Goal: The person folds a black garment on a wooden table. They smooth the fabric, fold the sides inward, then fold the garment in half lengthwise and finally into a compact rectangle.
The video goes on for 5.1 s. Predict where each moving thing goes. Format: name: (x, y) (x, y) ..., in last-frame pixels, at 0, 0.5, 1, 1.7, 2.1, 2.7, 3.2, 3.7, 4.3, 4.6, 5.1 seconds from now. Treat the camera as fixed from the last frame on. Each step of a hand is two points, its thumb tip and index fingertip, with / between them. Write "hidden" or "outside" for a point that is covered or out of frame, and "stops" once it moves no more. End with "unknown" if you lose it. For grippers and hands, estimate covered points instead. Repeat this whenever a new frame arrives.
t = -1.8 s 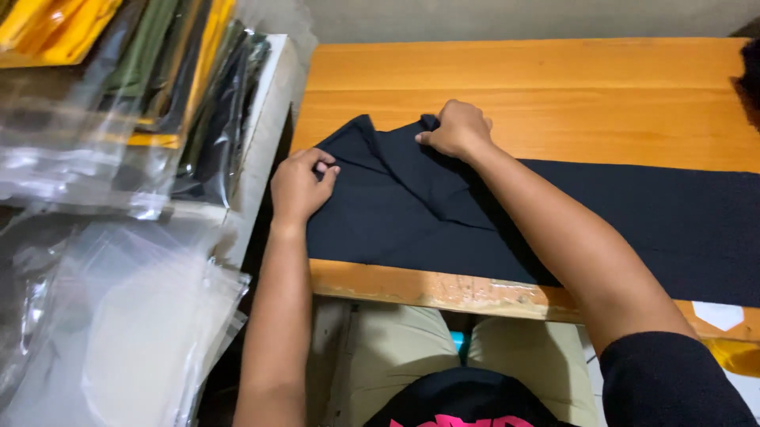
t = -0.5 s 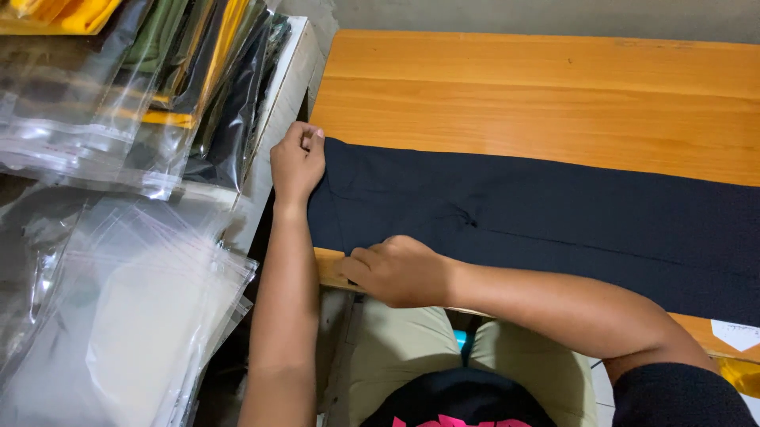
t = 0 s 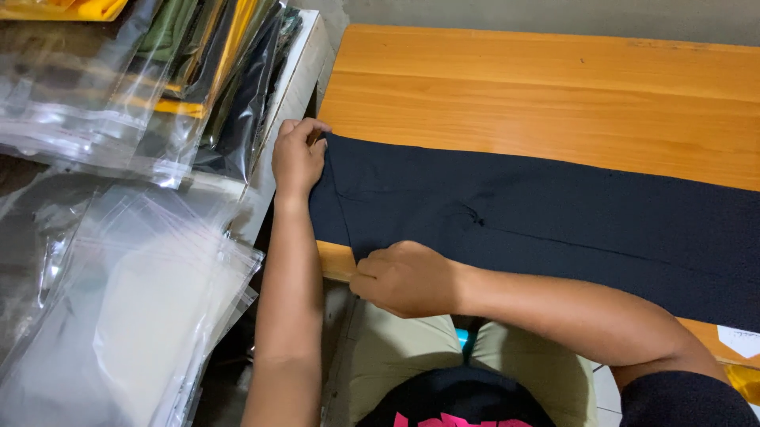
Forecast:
black T-shirt: (534, 219) (536, 221) (523, 215) (530, 211) (546, 227) (533, 223) (544, 222) (534, 214) (538, 218) (563, 229) (534, 230)
left hand: (319, 142)/(327, 132) (314, 136)/(328, 134) (357, 141)/(356, 129) (392, 166)/(363, 134) (441, 217)/(431, 178) (467, 220)/(482, 208) (470, 209)/(484, 208) (476, 210)/(482, 207) (465, 219)/(479, 211) (573, 219)/(576, 172) (568, 219)/(561, 163)
right hand: (360, 290)/(368, 288) (367, 284)/(373, 285) (383, 250)/(383, 235) (429, 215)/(430, 167) (490, 167)/(491, 140) (538, 241)/(543, 208) (654, 234)/(640, 221) outside outside (687, 221)/(710, 177) (712, 222)/(755, 166)

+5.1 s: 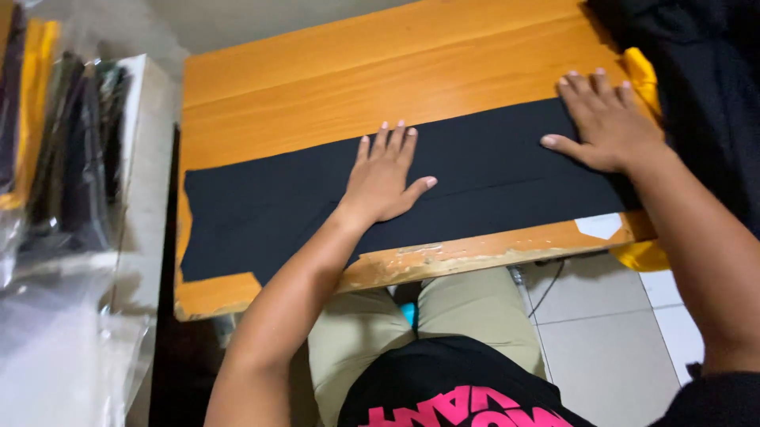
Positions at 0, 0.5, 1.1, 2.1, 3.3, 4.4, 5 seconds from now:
black T-shirt: (416, 196) (417, 186) (411, 175) (410, 202) (438, 185) (401, 197) (402, 194)
left hand: (433, 177)/(413, 130) (185, 166)/(177, 175) (191, 173)/(181, 170) (266, 178)/(238, 152) (248, 217)/(240, 192) (244, 228)/(234, 198) (238, 199)/(195, 174)
right hand: (545, 139)/(563, 80) (532, 134)/(541, 82) (303, 203)/(290, 169) (305, 186)/(297, 146) (356, 203)/(334, 179) (279, 308)/(249, 294) (275, 318)/(255, 295)

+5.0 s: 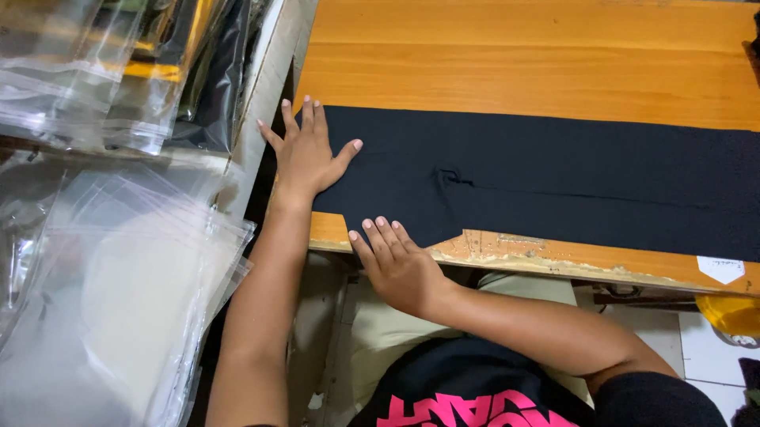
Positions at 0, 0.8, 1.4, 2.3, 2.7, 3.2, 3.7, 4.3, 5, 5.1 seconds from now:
black T-shirt: (528, 178) (530, 178) (548, 167) (518, 185) (517, 186) (548, 172) (537, 175) (530, 172) (520, 177) (526, 175)
left hand: (356, 141)/(318, 105) (337, 119)/(326, 106) (368, 135)/(367, 134) (368, 135)/(359, 120) (350, 154)/(340, 138) (345, 161)/(338, 149) (398, 174)/(385, 136) (377, 159)/(347, 125) (497, 198)/(504, 152) (503, 195)/(510, 156)
right hand: (361, 265)/(352, 236) (370, 234)/(367, 241) (430, 146)/(423, 97) (436, 154)/(428, 124) (437, 147)/(432, 128) (438, 149)/(434, 127) (400, 181)/(396, 142) (404, 175)/(398, 140) (690, 150)/(694, 116) (737, 137)/(749, 114)

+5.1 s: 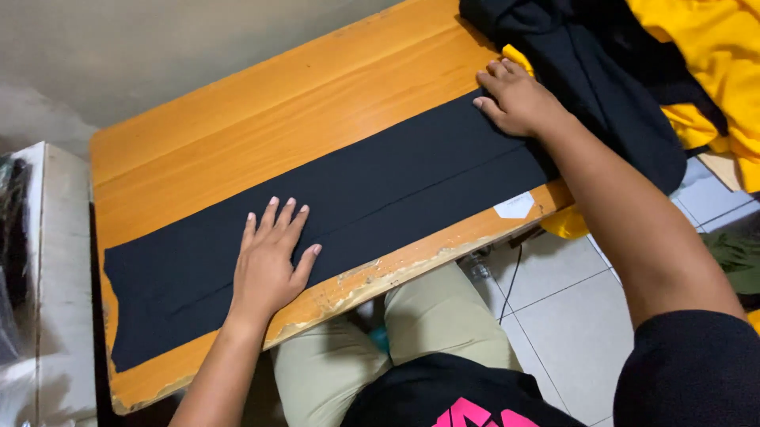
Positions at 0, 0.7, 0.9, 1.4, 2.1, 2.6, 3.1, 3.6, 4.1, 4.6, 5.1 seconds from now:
black T-shirt: (338, 213) (332, 219) (331, 220) (333, 214) (332, 213) (329, 213) (323, 207) (310, 219) (310, 213) (317, 213) (316, 208)
left hand: (318, 247)/(307, 209) (322, 249)/(311, 212) (320, 249)/(311, 213) (324, 250)/(314, 209) (429, 213)/(416, 166) (415, 203)/(401, 156) (405, 183)/(408, 179) (383, 166)/(401, 170) (381, 169)/(399, 170) (447, 215)/(439, 199) (435, 198)/(444, 197)
right hand: (476, 104)/(475, 82) (539, 157)/(537, 120) (451, 248)/(440, 207) (529, 176)/(538, 161) (493, 147)/(514, 129) (502, 131)/(485, 97) (481, 145)/(450, 95) (444, 169)/(428, 153) (411, 158)/(402, 111) (415, 104)/(411, 97) (405, 121)/(405, 113)

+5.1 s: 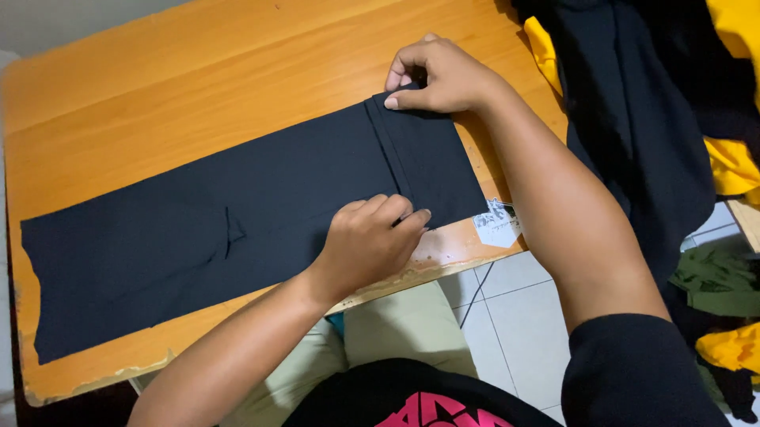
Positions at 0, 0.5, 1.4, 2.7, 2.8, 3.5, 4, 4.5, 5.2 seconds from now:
black T-shirt: (264, 210) (265, 212) (266, 210) (263, 210) (260, 213) (262, 217) (258, 196) (254, 173) (256, 175)
left hand: (410, 217)/(420, 218) (411, 221)/(414, 227) (506, 221)/(463, 146) (515, 259)/(487, 187) (516, 271)/(489, 199) (191, 251)/(134, 213) (173, 211)/(146, 171) (166, 170)/(156, 116) (403, 241)/(371, 233)
right hand: (389, 104)/(391, 91) (389, 105)/(397, 97) (389, 110)/(388, 52) (377, 108)/(363, 55) (379, 126)/(366, 67) (390, 200)/(353, 146) (381, 212)/(361, 146) (392, 178)/(401, 137) (405, 138)/(400, 117)

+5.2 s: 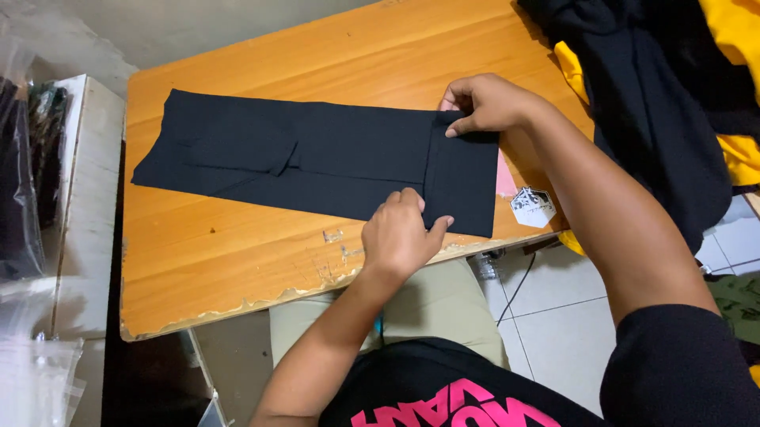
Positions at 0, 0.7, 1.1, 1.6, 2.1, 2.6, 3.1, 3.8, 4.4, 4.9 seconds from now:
left hand: (447, 219)/(419, 212) (444, 214)/(417, 228) (427, 211)/(408, 225) (417, 217)/(398, 222) (416, 135)/(409, 122) (431, 135)/(415, 137) (428, 140)/(419, 137) (424, 145)/(418, 137) stops
right hand: (450, 136)/(447, 118) (457, 120)/(453, 117) (441, 119)/(443, 117) (437, 123)/(446, 106) (467, 109)/(461, 91) (448, 113)/(443, 106) (457, 115)/(465, 101) (444, 202)/(445, 129) (445, 317)/(408, 246) (474, 119)/(459, 96)

